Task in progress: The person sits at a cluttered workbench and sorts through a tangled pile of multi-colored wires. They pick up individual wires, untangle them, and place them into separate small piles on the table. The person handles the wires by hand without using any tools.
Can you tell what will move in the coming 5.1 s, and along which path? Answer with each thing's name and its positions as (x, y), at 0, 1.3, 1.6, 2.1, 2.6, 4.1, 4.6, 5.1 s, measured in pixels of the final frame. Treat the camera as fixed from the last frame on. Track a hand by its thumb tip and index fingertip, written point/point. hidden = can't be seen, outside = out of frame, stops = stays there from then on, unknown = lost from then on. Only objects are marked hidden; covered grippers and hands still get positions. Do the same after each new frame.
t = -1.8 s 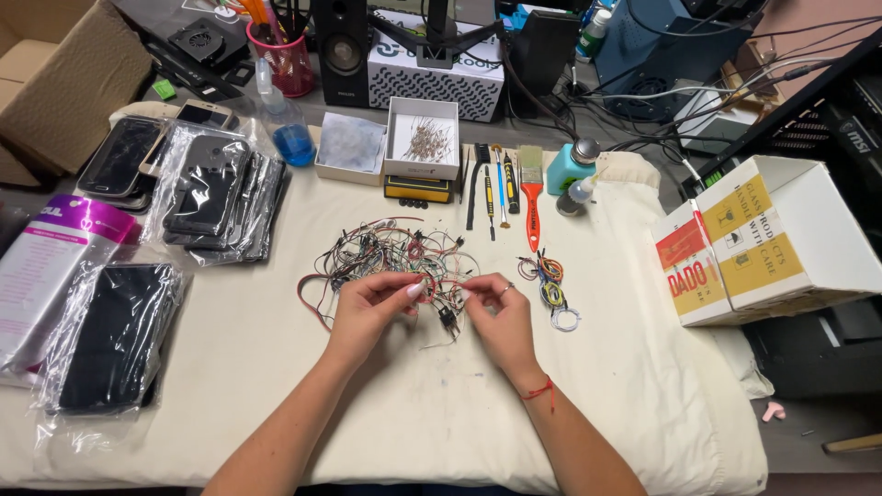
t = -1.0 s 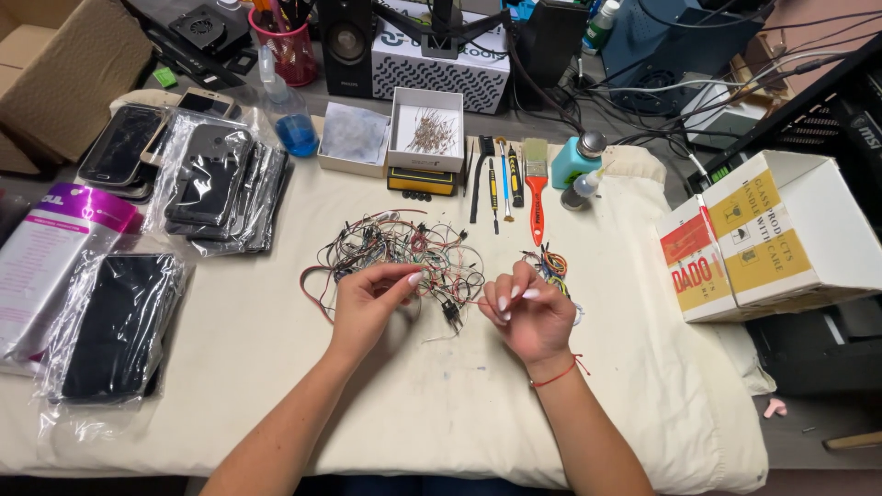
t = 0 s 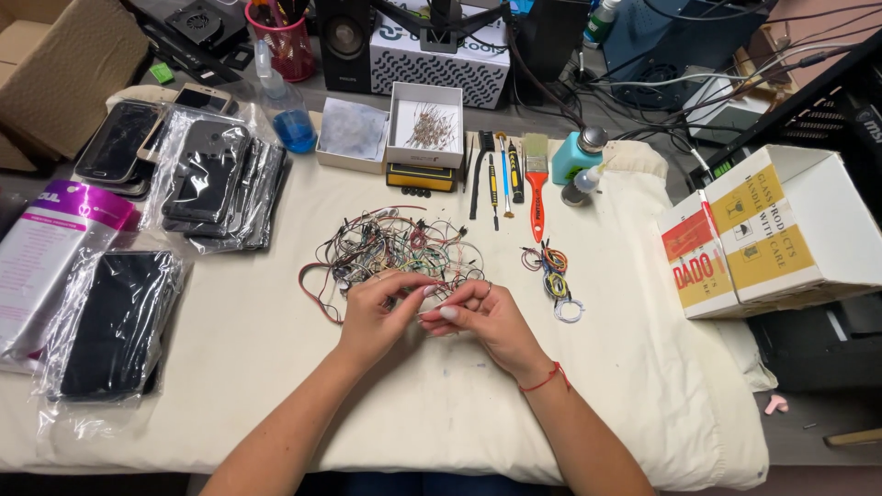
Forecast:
left hand: (429, 290)/(434, 281) (438, 306)/(435, 275) (436, 311)/(437, 284) (437, 310)/(434, 296) (439, 315)/(439, 296) (432, 298)/(436, 286) (433, 310)/(437, 285) (428, 299)/(428, 288)
right hand: (441, 311)/(440, 307) (455, 287)/(460, 276) (453, 296)/(447, 287) (450, 299)/(442, 295) (452, 299)/(445, 296) stops

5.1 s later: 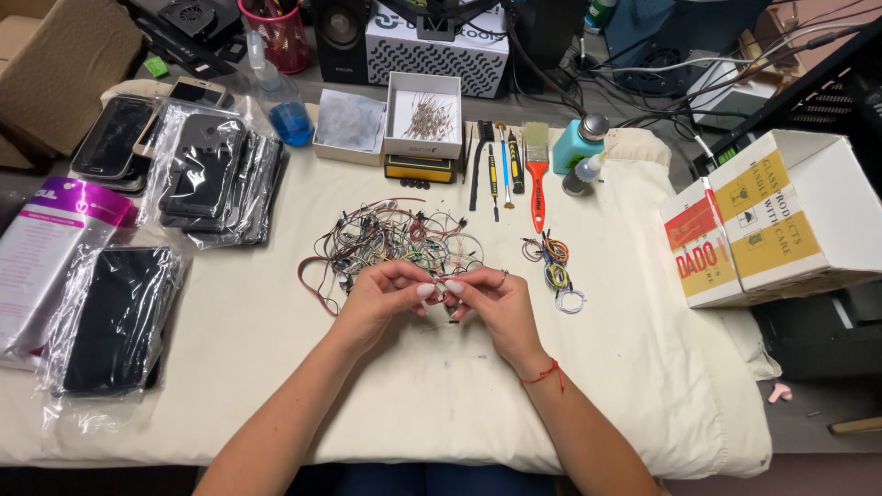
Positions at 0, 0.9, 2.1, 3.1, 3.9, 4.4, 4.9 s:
right hand: (448, 286)/(449, 280) (448, 290)/(445, 283) (452, 288)/(449, 281) (471, 276)/(467, 270) (448, 288)/(438, 284) (439, 298)/(443, 296) (445, 303)/(444, 276)

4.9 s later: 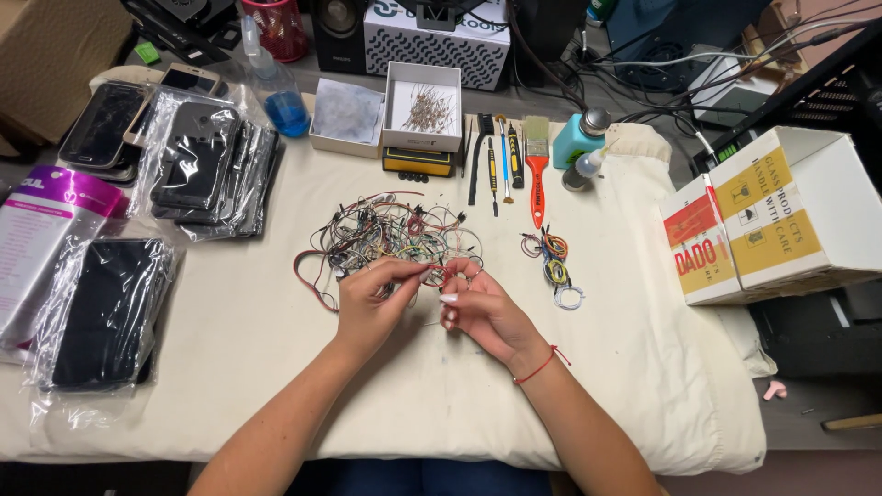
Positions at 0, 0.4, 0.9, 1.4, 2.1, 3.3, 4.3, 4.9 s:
left hand: (423, 276)/(428, 268) (418, 270)/(416, 254) (418, 266)/(416, 252) (422, 270)/(418, 259) (432, 280)/(426, 268) (422, 273)/(417, 264) (437, 284)/(436, 276) (424, 267)/(423, 256)
right hand: (445, 297)/(444, 269) (462, 309)/(453, 269) (452, 309)/(444, 279) (451, 279)/(451, 267) (437, 291)/(432, 275) (442, 322)/(444, 283) (457, 296)/(454, 268) (442, 284)/(440, 274)

